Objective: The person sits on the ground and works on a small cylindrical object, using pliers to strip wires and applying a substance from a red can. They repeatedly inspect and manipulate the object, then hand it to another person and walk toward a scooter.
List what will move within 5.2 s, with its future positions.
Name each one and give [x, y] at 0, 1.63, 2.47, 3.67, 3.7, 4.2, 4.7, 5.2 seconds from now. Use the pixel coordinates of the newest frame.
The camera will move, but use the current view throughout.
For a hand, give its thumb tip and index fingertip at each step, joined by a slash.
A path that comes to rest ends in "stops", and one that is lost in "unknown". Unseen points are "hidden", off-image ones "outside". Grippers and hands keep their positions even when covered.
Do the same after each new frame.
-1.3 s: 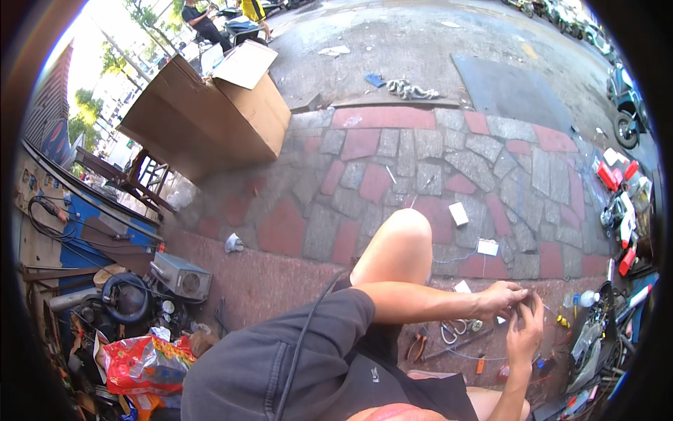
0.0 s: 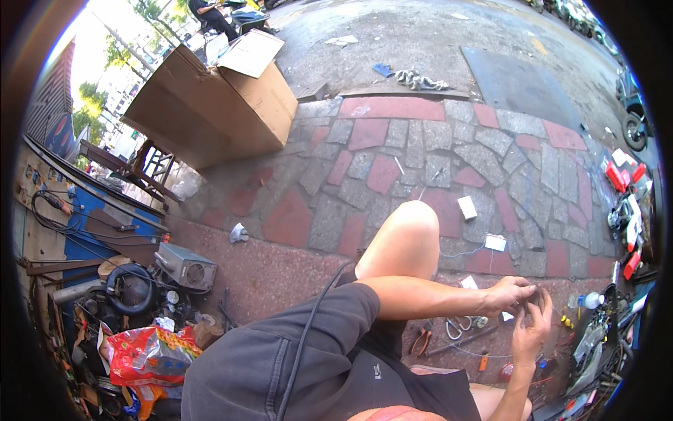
small black cylindrical cup: [530, 298] [533, 296] [523, 288] [505, 278] [506, 280] [522, 282] [513, 288] hidden
left hand: [534, 287]/[535, 288] [534, 284]/[535, 289] [525, 270]/[529, 279] [516, 273]/[508, 278] [516, 274]/[508, 279] [517, 266]/[524, 276] [515, 268]/[518, 278] [505, 268]/[507, 269]
right hand: [523, 312]/[528, 303] [524, 310]/[529, 300] [573, 306]/[584, 298] [540, 285]/[555, 287] [537, 292]/[553, 293] [513, 285]/[539, 276] [537, 252]/[545, 250] [477, 186]/[476, 185]

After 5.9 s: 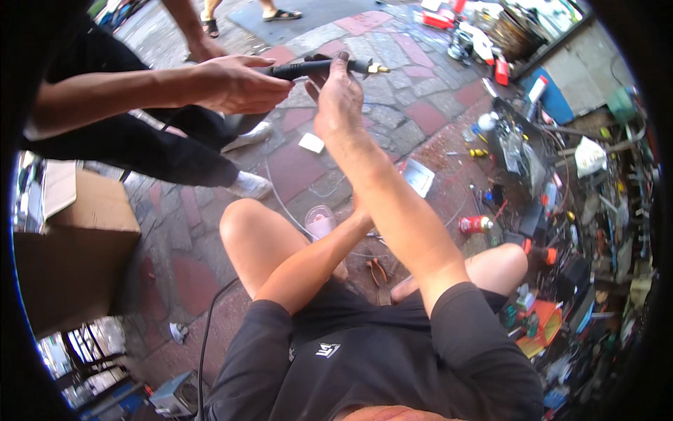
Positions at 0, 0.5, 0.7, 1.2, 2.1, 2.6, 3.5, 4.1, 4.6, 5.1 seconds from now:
small black cylindrical cup: hidden [392, 228] [396, 222] [408, 221] [415, 229] [415, 239] [417, 253] [420, 257] [417, 254] [420, 247]
black scooter mirror with stem: [289, 74] [474, 198] [481, 222] [481, 234] [498, 226] [503, 220] [490, 217] [488, 222] [487, 225] [488, 228]
left hand: [385, 176]/[384, 172] [395, 213]/[395, 217] [395, 209]/[397, 215] [407, 207]/[407, 210] [434, 209]/[431, 216] [436, 231]/[435, 227] [439, 245]/[437, 245] [443, 246]/[441, 250] [439, 241]/[437, 245] [439, 240]/[438, 236]
right hand: [344, 54]/[320, 57] [472, 159]/[462, 172] [477, 181]/[465, 195] [473, 200]/[460, 214] [465, 235]/[469, 227] [470, 232]/[472, 232] [473, 238]/[470, 230] [470, 240]/[458, 230] [466, 241]/[464, 236] [466, 242]/[464, 236]

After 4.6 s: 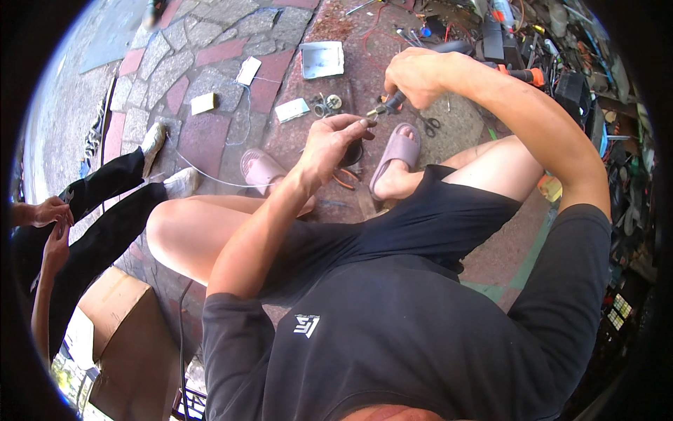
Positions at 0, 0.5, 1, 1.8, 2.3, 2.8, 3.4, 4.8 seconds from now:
small black cylindrical cup: [350, 152] [348, 141] [325, 134] [318, 123] [316, 129] [320, 121] [320, 122] [317, 100]
black scooter mirror with stem: [423, 69] [427, 73] [430, 73] [435, 103] [419, 44] [425, 61] [394, 33] hidden
left hand: [367, 122]/[371, 125] [366, 121]/[365, 115] [337, 98]/[343, 99] [344, 101]/[343, 98] [326, 95]/[332, 96] [322, 84]/[330, 83] [317, 85]/[326, 88] [276, 72]/[329, 69]
right hand: [409, 100]/[404, 95] [409, 101]/[404, 95] [398, 95]/[382, 77] [381, 102]/[395, 109] [390, 83]/[366, 71] [370, 67]/[360, 59] [290, 18]/[304, 21] [339, 109]/[327, 68]

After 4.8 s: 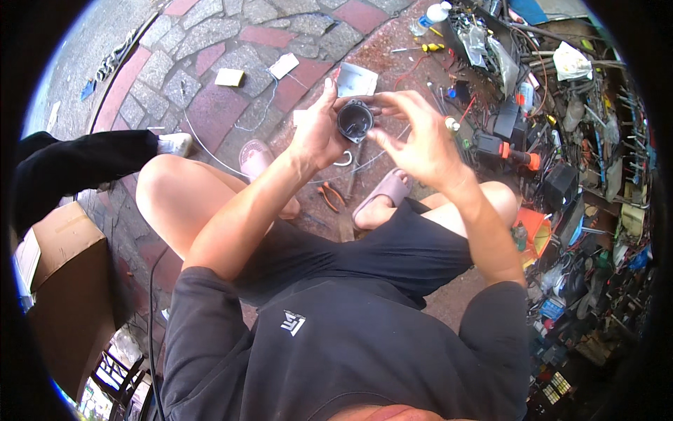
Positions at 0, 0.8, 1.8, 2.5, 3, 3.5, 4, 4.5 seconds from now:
small black cylindrical cup: [354, 120] [386, 134] [391, 134] [292, 36] [270, 44] [253, 51] [268, 35] [248, 4]
red spray can with straw: [446, 124] [446, 124] [446, 124] [446, 124] [446, 124] [446, 124] [442, 124] [502, 54]
left hand: [326, 79]/[372, 97] [366, 118]/[383, 122] [377, 132]/[389, 120] [293, 43]/[290, 24] [240, 45]/[236, 39] [254, 40]/[255, 40] [267, 34]/[266, 29] [247, 13]/outside
right hand: [373, 136]/[379, 97] [381, 154]/[399, 111] [390, 157]/[402, 113] [527, 131]/[539, 124] [439, 164]/[448, 165] [433, 158]/[444, 158] [432, 127]/[457, 132] [504, 47]/[510, 28]

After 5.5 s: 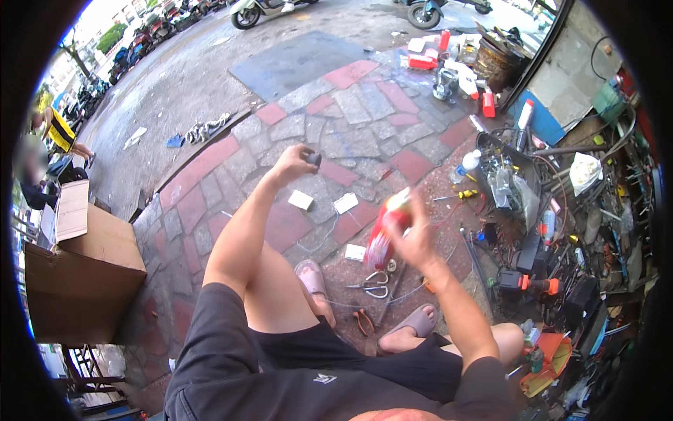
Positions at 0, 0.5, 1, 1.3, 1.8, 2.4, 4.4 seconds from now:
small black cylindrical cup: [312, 160] [323, 163] [331, 160] [328, 163] [325, 165] stops
red spray can with straw: [387, 232] [392, 241] [375, 240] [367, 232] [359, 229] [358, 224] [384, 223]
left hand: [314, 170]/[312, 154] [325, 174]/[326, 157] [327, 171]/[334, 152] [322, 174]/[331, 152] [318, 175]/[329, 154] [318, 177]/[326, 158] [318, 176]/[325, 160]
right hand: [396, 213]/[418, 181] [395, 230]/[409, 201] [366, 243]/[376, 203] [357, 236]/[363, 197] [351, 234]/[349, 196] [347, 233]/[347, 194] [376, 229]/[385, 192]

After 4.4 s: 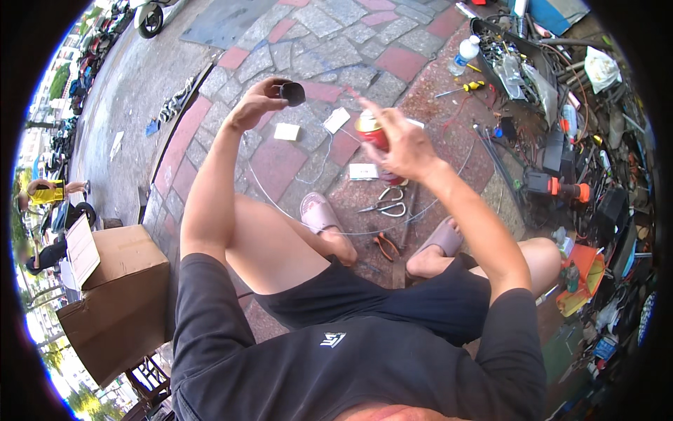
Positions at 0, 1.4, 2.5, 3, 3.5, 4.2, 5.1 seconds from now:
small black cylindrical cup: [291, 94] [390, 125] [440, 203] [441, 203] [442, 207] [441, 204] [439, 199]
red spray can with straw: [375, 137] [454, 145] stops
left hand: [289, 102]/[293, 82] [381, 140]/[391, 113] [433, 216]/[437, 187] [433, 215]/[440, 192] [435, 217]/[441, 193] [435, 218]/[437, 189] [431, 214]/[433, 185]
right hand: [369, 146]/[367, 100] [460, 155]/[463, 135] [451, 225]/[456, 192] [448, 226]/[456, 193] [451, 230]/[458, 201] [440, 231]/[440, 209] [436, 227]/[439, 203]

